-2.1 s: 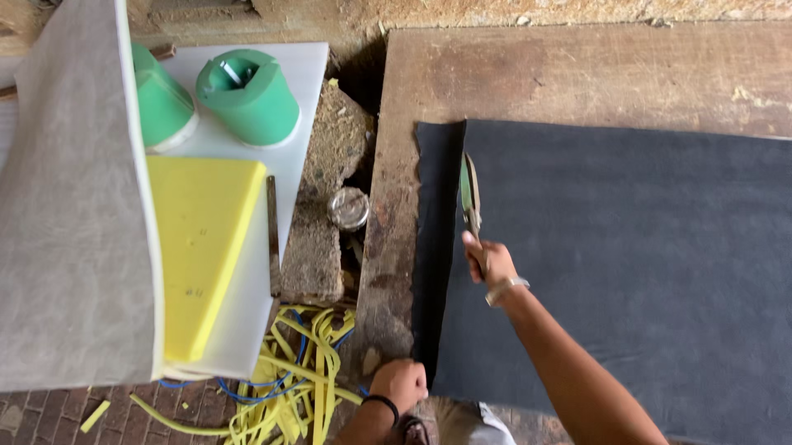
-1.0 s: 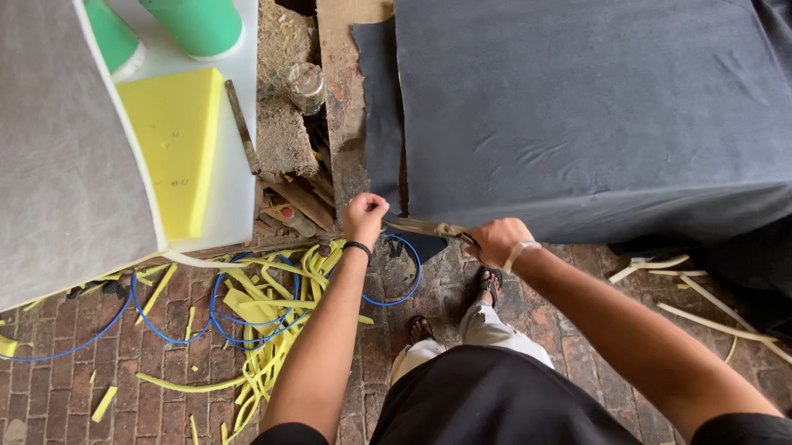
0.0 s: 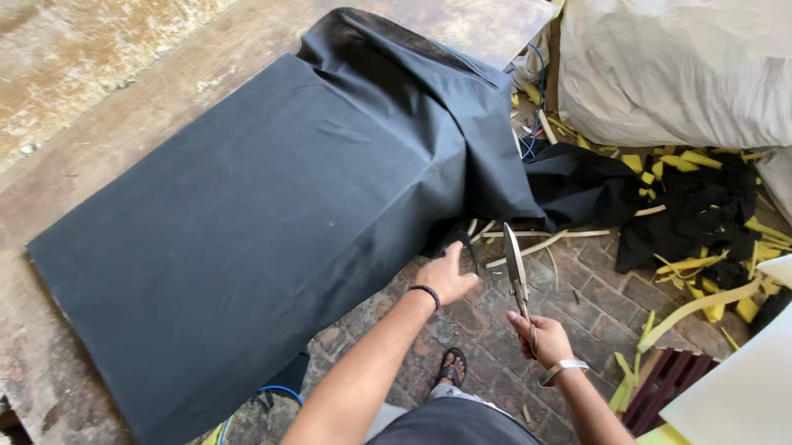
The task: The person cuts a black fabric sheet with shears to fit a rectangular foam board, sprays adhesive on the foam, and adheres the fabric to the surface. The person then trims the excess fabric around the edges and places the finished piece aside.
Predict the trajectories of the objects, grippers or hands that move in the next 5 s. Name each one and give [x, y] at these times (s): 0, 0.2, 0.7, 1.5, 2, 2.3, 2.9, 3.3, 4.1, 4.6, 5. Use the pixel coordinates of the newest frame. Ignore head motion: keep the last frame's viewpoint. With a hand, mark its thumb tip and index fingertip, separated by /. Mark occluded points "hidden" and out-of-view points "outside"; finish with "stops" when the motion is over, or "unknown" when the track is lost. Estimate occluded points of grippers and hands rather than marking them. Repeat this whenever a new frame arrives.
large metal shears: [520, 290] [523, 252] [460, 189] [470, 184] [463, 173] [449, 165] [436, 153] [436, 148] [360, 117] [320, 84] [313, 70]
loose black fabric sheet: [445, 111] [445, 111] [445, 111] [445, 111] [445, 111] [445, 111] [445, 103] [443, 96] [426, 73] [407, 58] [407, 58]
narrow black fabric strip: [463, 247] [467, 267] [452, 224] [452, 224] hidden hidden hidden hidden hidden hidden hidden
left hand: [469, 279]/[459, 253] [439, 236]/[438, 228] [407, 168]/[401, 149] [408, 174]/[408, 158] [403, 168]/[400, 157] [407, 128]/[405, 120] [428, 109]/[423, 107] [404, 103]/[404, 95] [400, 87]/[400, 85] [320, 94]/[305, 86] [334, 125]/[313, 114]
right hand: [512, 315]/[521, 337] [517, 273]/[527, 295] [461, 200]/[482, 215] [480, 200]/[502, 209] [471, 190]/[488, 197] [456, 178]/[472, 185] [433, 164]/[457, 170] [439, 161]/[461, 164] [379, 134]/[388, 136] [320, 98]/[342, 104] [313, 82]/[332, 92]

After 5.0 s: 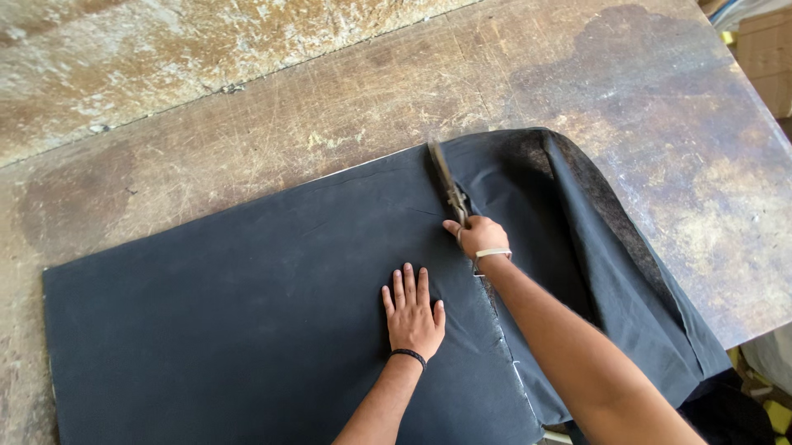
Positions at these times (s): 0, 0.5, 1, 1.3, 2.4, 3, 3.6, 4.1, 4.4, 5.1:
large metal shears: [454, 197] [557, 263] [611, 381] [620, 400] outside outside outside outside outside outside
foam board covered in black fabric: [272, 321] [280, 353] [351, 346] [374, 351] [323, 231] stops
loose black fabric sheet: [594, 272] [607, 285] [611, 289] [611, 289] [581, 280] [533, 339] [502, 373] [403, 332] outside outside
left hand: [439, 302]/[421, 268] [439, 320]/[419, 290] [552, 421]/outside [547, 436]/[539, 443] [568, 443]/[560, 443] outside outside outside outside outside
right hand: [444, 221]/[463, 232] [560, 299]/[577, 313] [660, 412]/[665, 404] [672, 425]/[674, 405] outside outside outside outside outside outside

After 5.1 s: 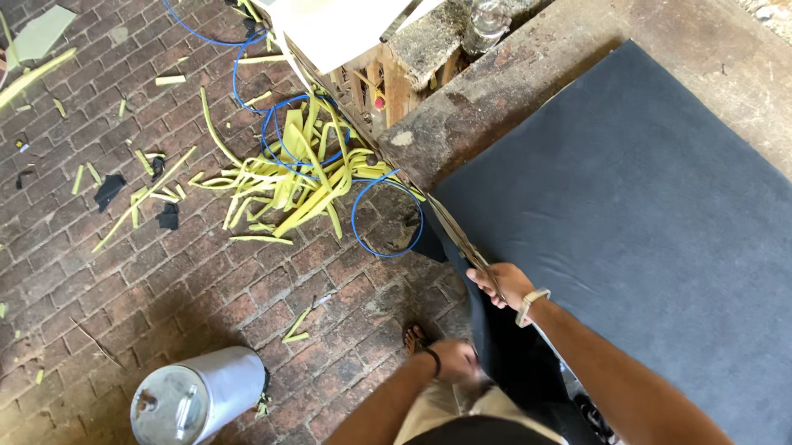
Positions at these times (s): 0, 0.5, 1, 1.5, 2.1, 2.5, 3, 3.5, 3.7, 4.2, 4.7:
large metal shears: [470, 251] [459, 239] [479, 144] [490, 86] stops
foam board covered in black fabric: [637, 247] [637, 247] [637, 247] [646, 206] [633, 217] [548, 200] outside outside outside outside outside
loose black fabric sheet: [514, 358] [515, 333] [678, 424] outside stops
left hand: [472, 376]/[469, 367] [438, 284]/[437, 278] [431, 219]/[432, 220] [462, 198]/[460, 184] [476, 164]/[474, 174] [416, 110]/[426, 110] outside outside outside outside outside
right hand: [468, 271]/[481, 288] [457, 265]/[476, 281] [460, 151]/[453, 163] [489, 197]/[495, 202] [570, 347]/[554, 337] [621, 342]/[634, 359] [460, 42]/[481, 16] outside outside outside outside

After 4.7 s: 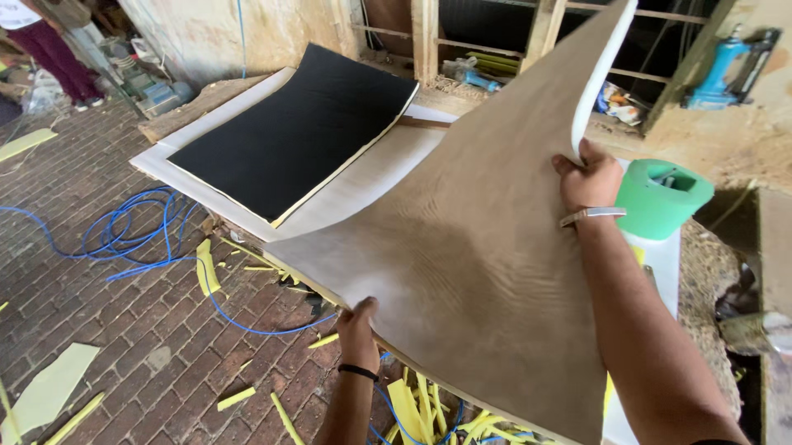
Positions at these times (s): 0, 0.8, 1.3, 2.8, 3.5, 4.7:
white foam board with grey backing: [489, 253] outside outside outside outside outside
left hand: [373, 299]/[368, 303] [732, 385]/[724, 361] outside outside outside outside
right hand: [560, 159]/[582, 142] outside unknown

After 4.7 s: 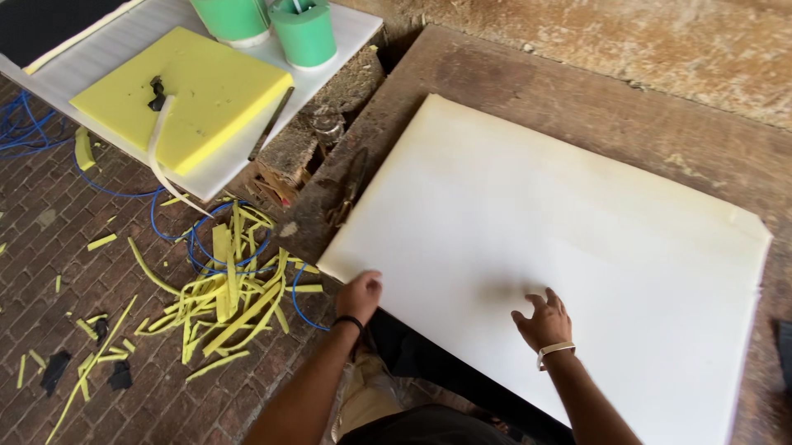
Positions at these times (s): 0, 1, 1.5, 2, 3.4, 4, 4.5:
large metal shears: [348, 189] [255, 128] [249, 139] stops
metal spray gun with cup: [328, 130] [328, 130] [330, 126] [332, 124] [278, 184] [461, 125] [465, 85]
thin blue air hose: [301, 311] [301, 311] [301, 311] [301, 311] [301, 311] [377, 296] [371, 259]
left hand: [378, 284]/[379, 275] [251, 155]/[249, 147] [339, 153]/[319, 121] [346, 139]/[326, 115] [291, 194]/[246, 134] [332, 297]/[326, 313] [312, 289]/[308, 301]
right hand: [514, 315]/[529, 297] [386, 262]/[423, 227] [383, 262]/[420, 228] [380, 260]/[419, 228] [282, 259]/[312, 225] [432, 168]/[437, 167] [436, 127]/[446, 131]

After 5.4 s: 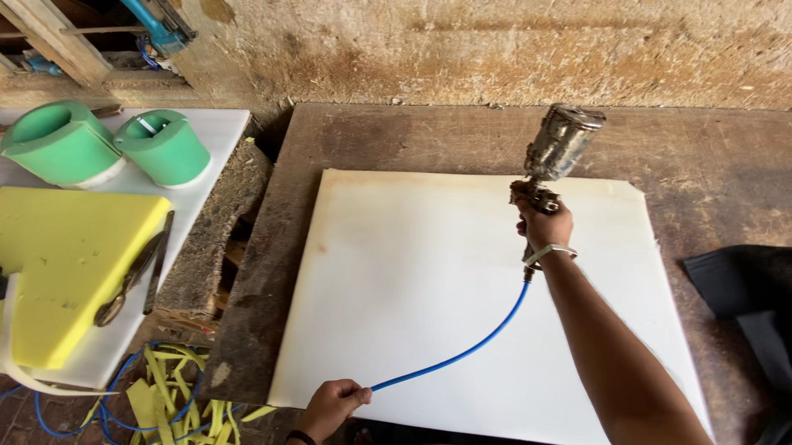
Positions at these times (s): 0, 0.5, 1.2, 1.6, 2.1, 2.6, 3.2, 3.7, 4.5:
metal spray gun with cup: [553, 161] [706, 174] outside outside outside [455, 397] [320, 327] [353, 280] [439, 218]
thin blue air hose: [458, 356] [589, 361] [639, 427] outside outside outside outside outside [395, 443]
left hand: [370, 390]/[365, 406] [489, 389]/[476, 402] [524, 400]/[513, 403] [518, 435]/[509, 431] outside outside outside outside [304, 436]/[298, 433]
right hand: [521, 201]/[529, 204] [661, 213]/[664, 218] [757, 298]/[762, 299] [761, 416]/[764, 414] outside outside [304, 391]/[319, 365] [336, 341]/[351, 317] [416, 278]/[427, 253]

